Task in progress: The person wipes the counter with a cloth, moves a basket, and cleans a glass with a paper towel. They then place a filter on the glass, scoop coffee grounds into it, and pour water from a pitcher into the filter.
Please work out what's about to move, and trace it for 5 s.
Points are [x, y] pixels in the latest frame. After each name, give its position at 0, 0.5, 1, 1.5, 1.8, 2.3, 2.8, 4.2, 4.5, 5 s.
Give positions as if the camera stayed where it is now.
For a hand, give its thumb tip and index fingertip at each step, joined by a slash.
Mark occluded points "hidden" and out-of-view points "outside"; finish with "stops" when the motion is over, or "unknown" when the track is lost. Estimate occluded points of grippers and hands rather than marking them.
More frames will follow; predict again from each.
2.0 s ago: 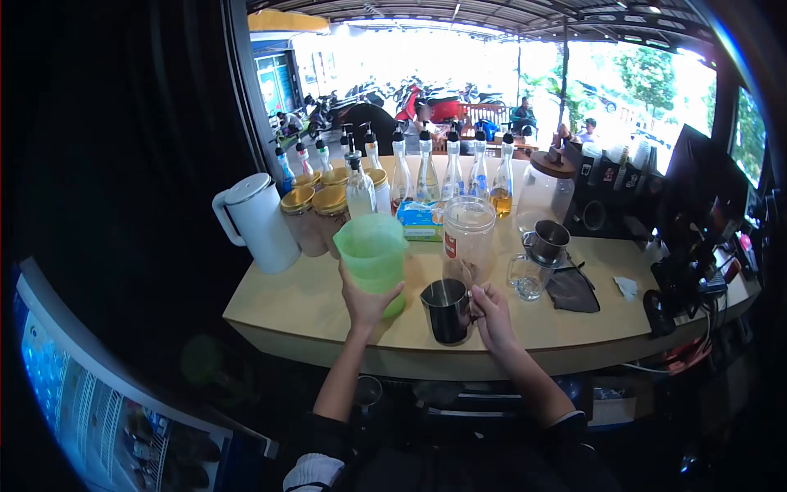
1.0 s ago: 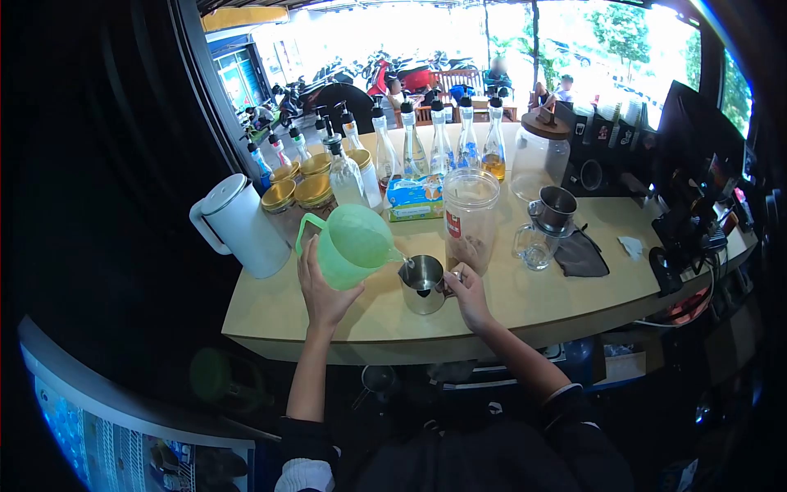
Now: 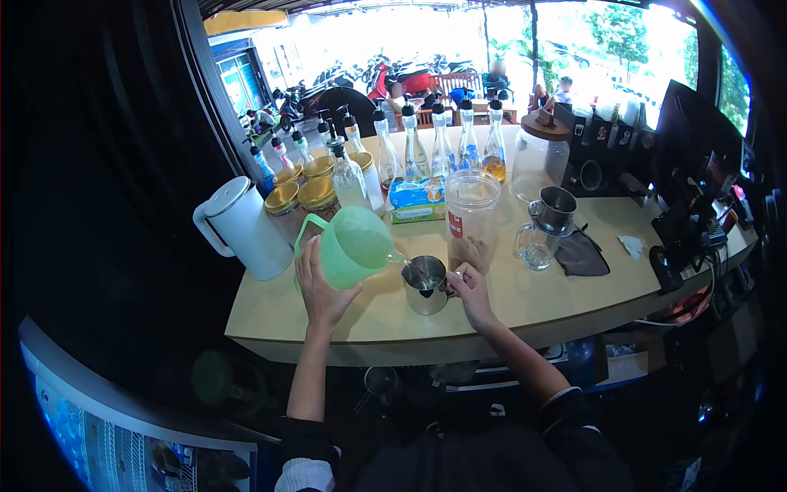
small stainless steel pitcher: [425, 284] [425, 284] [425, 284] [425, 283] [426, 284] [425, 284] [425, 284] [496, 288] [573, 267] [616, 198]
right hand: [449, 269]/[454, 278] [449, 270]/[454, 279] [450, 270]/[455, 279] [449, 270]/[455, 279] [449, 270]/[455, 279] [449, 270]/[456, 279] [449, 270]/[455, 278] [521, 271]/[526, 277] [596, 249]/[601, 255] [629, 185]/[636, 189]

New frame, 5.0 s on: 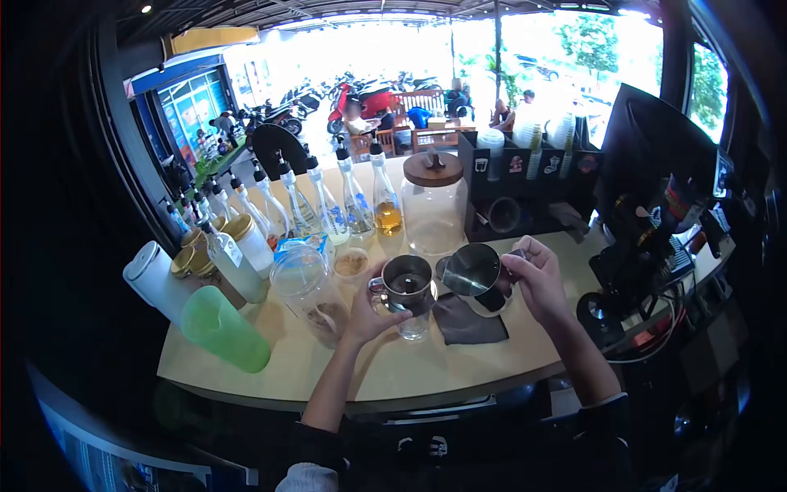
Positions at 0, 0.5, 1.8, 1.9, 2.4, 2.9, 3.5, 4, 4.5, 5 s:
small stainless steel pitcher: [478, 274] [456, 244] [443, 245] [443, 245] [444, 239] [439, 238] [443, 239] [432, 237] [429, 235] [446, 237]
right hand: [504, 254]/[515, 258] [469, 219]/[481, 219] [448, 227]/[462, 220] [447, 226]/[462, 219] [448, 219]/[461, 213] [439, 217]/[456, 212] [445, 217]/[461, 213] [432, 216]/[448, 211] [428, 214]/[445, 209] [447, 218]/[464, 213]

